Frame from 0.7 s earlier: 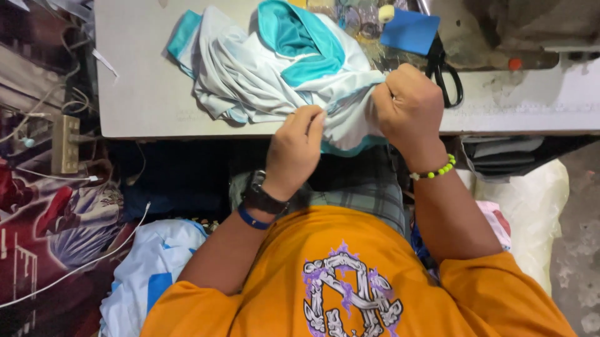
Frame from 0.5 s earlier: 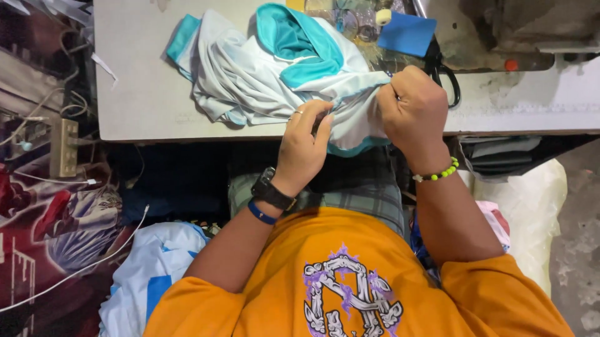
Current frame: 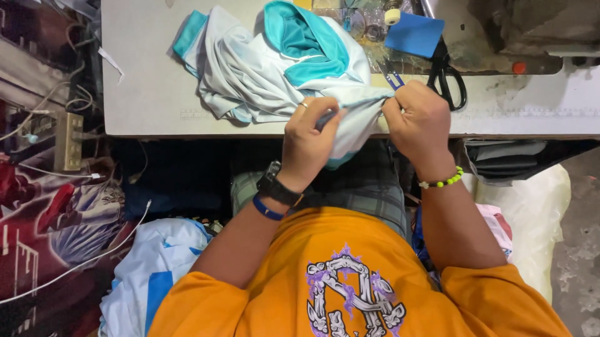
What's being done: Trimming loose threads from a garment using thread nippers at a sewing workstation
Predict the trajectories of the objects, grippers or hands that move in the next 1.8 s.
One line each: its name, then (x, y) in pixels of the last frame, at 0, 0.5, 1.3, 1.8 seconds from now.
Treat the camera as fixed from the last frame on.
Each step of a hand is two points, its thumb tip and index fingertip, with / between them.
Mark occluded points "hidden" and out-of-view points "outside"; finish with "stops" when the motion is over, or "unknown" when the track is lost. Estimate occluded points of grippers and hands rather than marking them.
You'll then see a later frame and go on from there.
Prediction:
left hand: (343, 114)/(339, 109) (323, 107)/(324, 100) (358, 119)/(345, 116) (345, 121)/(341, 111)
right hand: (396, 97)/(405, 117) (391, 101)/(397, 122) (410, 88)/(413, 109) (402, 92)/(406, 114)

